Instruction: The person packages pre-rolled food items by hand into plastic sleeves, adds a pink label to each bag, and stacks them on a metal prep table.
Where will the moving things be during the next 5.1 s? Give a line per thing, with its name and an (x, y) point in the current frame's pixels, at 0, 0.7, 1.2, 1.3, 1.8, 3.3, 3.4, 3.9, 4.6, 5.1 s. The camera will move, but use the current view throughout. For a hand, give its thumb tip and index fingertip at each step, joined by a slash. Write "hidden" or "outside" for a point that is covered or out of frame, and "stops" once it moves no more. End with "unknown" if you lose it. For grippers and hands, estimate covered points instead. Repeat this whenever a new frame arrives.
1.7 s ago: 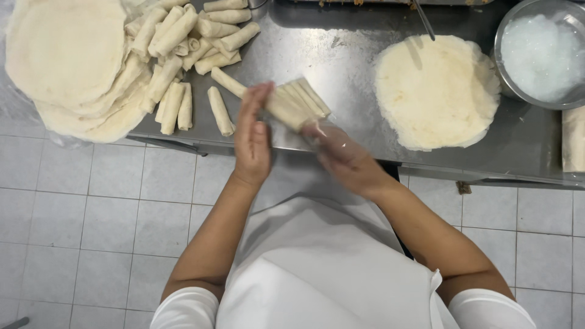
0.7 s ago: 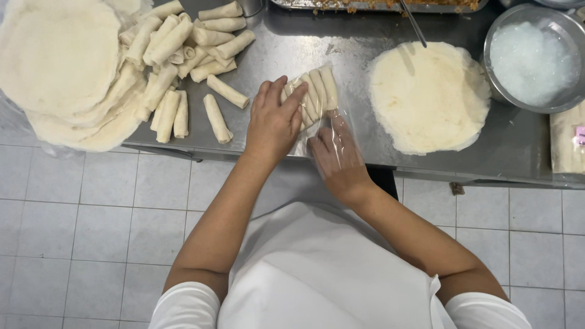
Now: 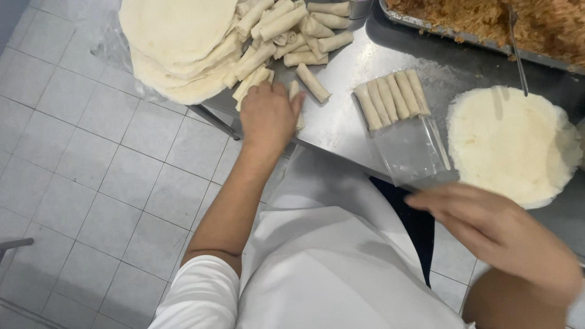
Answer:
spring roll: (296, 102) (279, 119) (293, 125) (289, 126) (251, 150) (253, 140) (252, 141) (253, 129) (242, 131) (244, 116)
spring roll: (313, 82) (306, 112) (304, 121) (299, 123) (263, 145) (265, 134) (263, 134) (264, 123) (252, 124) (253, 110)
spring roll: (263, 92) (263, 92) (263, 92) (263, 92) (247, 104) (271, 106) (273, 99) (274, 113) (260, 118) (262, 103)
left hand: (304, 99)/(282, 98) (287, 110)/(294, 99) (296, 112)/(307, 103) (290, 115)/(298, 106) (264, 150)/(263, 134) (261, 135)/(263, 122) (260, 134)/(262, 122) (260, 122)/(262, 110) (257, 122)/(252, 108) (260, 106)/(255, 92)
right hand: (433, 216)/(405, 201) (310, 123)/(310, 100) (308, 132)/(309, 111) (301, 134)/(304, 114) (262, 112)/(248, 95) (279, 108)/(280, 106) (279, 109)/(274, 102) (273, 122)/(268, 106) (260, 79)/(249, 66) (270, 101)/(269, 87)

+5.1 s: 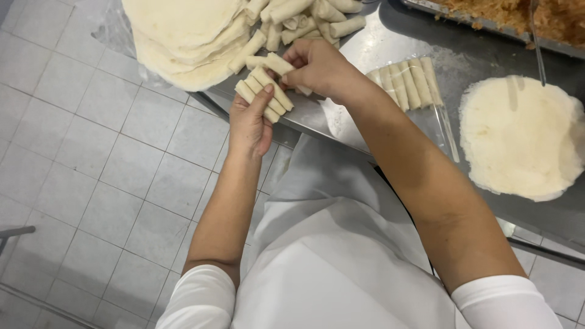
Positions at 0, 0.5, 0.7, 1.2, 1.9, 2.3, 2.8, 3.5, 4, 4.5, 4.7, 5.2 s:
spring roll: (256, 101) (262, 104) (263, 105) (275, 119) (288, 128) (332, 163) (441, 217) (420, 131) (414, 127) hidden hidden hidden
spring roll: (265, 95) (271, 99) (272, 99) (287, 113) (296, 120) (337, 155) (446, 211) (432, 128) (424, 124) hidden hidden hidden
spring roll: (272, 89) (278, 91) (281, 92) (295, 107) (304, 111) (346, 148) (457, 204) (447, 128) (438, 120) hidden hidden hidden
spring roll: (285, 70) (287, 85) (291, 82) (303, 100) (302, 101) (344, 142) (458, 196) (455, 129) (445, 118) hidden hidden hidden
left hand: (273, 91)/(268, 76) (276, 92)/(282, 83) (279, 93)/(280, 83) (300, 111)/(287, 84) (302, 105)/(307, 92) (341, 115)/(336, 132) (433, 172)/(436, 144) (430, 162)/(466, 148) (434, 166)/(469, 144) (450, 130)/(459, 97) (441, 129)/(461, 106) (451, 157)/(469, 130)
right hand: (283, 86)/(283, 71) (292, 92)/(283, 75) (299, 93)/(285, 74) (310, 115)/(306, 88) (297, 146)/(311, 90) (348, 178)/(373, 116) (471, 220)/(472, 192) (448, 155)/(455, 139) (440, 145)/(447, 126) (464, 180)/(492, 147) (468, 169)/(511, 140) (451, 178)/(475, 147)

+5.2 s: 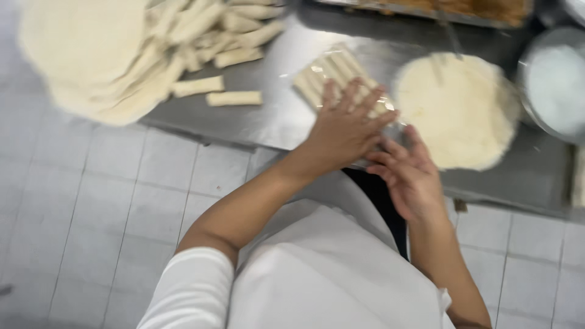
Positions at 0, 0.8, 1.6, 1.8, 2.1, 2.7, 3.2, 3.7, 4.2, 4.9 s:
clear plastic bag of spring rolls: (344, 91) (346, 91) (346, 91) (346, 91) (346, 91) (346, 91) (349, 93) (345, 98) (343, 98) (340, 105)
spring roll: (197, 87) (171, 88) (285, 137) (281, 144) (270, 133) (314, 178) (418, 164) (352, 146) (342, 140) (338, 141)
spring roll: (234, 99) (220, 101) (304, 137) (294, 140) (279, 135) (320, 175) (425, 156) (362, 142) (350, 136) (347, 137)
left hand: (384, 146)/(394, 117) (172, 106)/(172, 84) (293, 139)/(303, 113) (282, 136)/(296, 121) (274, 139)/(273, 117) (316, 169)/(300, 168) (379, 165)/(383, 139) (360, 165)/(376, 152) (358, 167)/(381, 155) (352, 176)/(374, 162)
right hand: (386, 168)/(403, 133) (236, 113)/(231, 102) (309, 148)/(313, 122) (296, 145)/(299, 124) (283, 156)/(284, 131) (307, 190)/(311, 171) (423, 180)/(424, 160) (367, 153)/(360, 156) (363, 163)/(366, 151) (363, 164)/(361, 161)

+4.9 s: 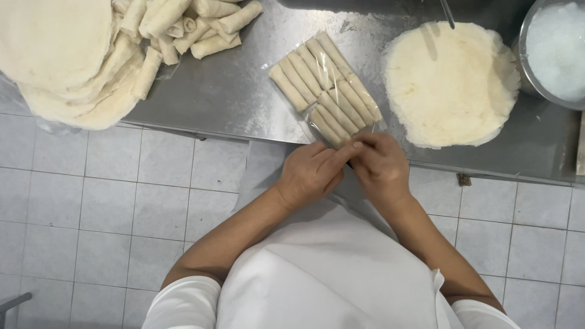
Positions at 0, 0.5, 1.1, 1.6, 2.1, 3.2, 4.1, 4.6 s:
pink label: hidden hidden hidden hidden hidden hidden (350, 144) (362, 150)
left hand: (339, 165)/(359, 149) (339, 165)/(354, 151) (315, 126)/(303, 90) (335, 138)/(329, 96) (305, 115)/(296, 77) outside (351, 149)/(347, 150) (361, 169)/(352, 168)
right hand: (351, 151)/(349, 148) (340, 151)/(343, 152) (349, 139)/(347, 141) (343, 170)/(331, 164) (344, 145)/(341, 142) (398, 141)/(395, 145) (369, 158)/(363, 151) (381, 161)/(379, 156)

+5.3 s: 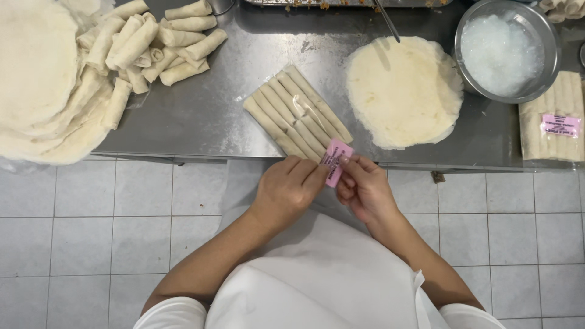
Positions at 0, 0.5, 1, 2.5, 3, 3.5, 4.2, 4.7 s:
clear plastic bag of spring rolls: (297, 117) (292, 120) (311, 117) outside outside outside hidden hidden
pink label: (335, 163) (304, 127) (297, 129) (583, 107) hidden hidden hidden hidden
empty clear plastic bag: hidden hidden hidden hidden hidden hidden (301, 190) (273, 147)
left hand: (326, 175)/(324, 173) (320, 184)/(308, 151) (334, 176)/(334, 138) outside (293, 20)/(291, 14) (339, 78)/(335, 78) (269, 173)/(273, 171) (223, 116)/(224, 110)
right hand: (344, 165)/(341, 170) (319, 164)/(309, 138) (343, 183)/(335, 176) (571, 171)/(570, 172) unknown

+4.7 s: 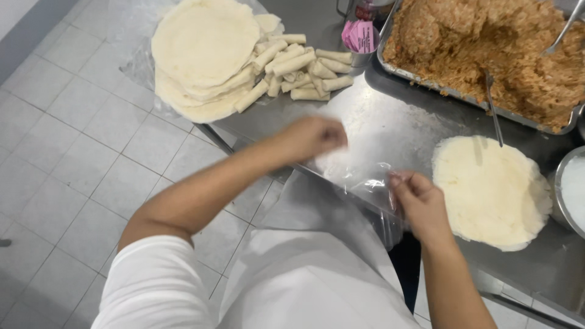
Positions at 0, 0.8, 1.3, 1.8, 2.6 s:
empty clear plastic bag: (366, 183) (389, 146) stops
spring roll: (310, 94) (318, 136) (260, 140) (288, 157) (273, 152)
spring roll: hidden hidden (303, 149) (305, 156) (283, 149)
spring roll: (337, 83) (337, 83) (337, 83) (337, 83) (312, 112)
left hand: (342, 141)/(343, 137) (324, 144)/(332, 123) (260, 136)/(274, 129) (309, 151)/(311, 143) (283, 152)/(285, 140)
right hand: (392, 187)/(392, 180) (378, 161)/(383, 137) (311, 160)/(309, 150) (304, 164)/(309, 143) (327, 122)/(319, 114)

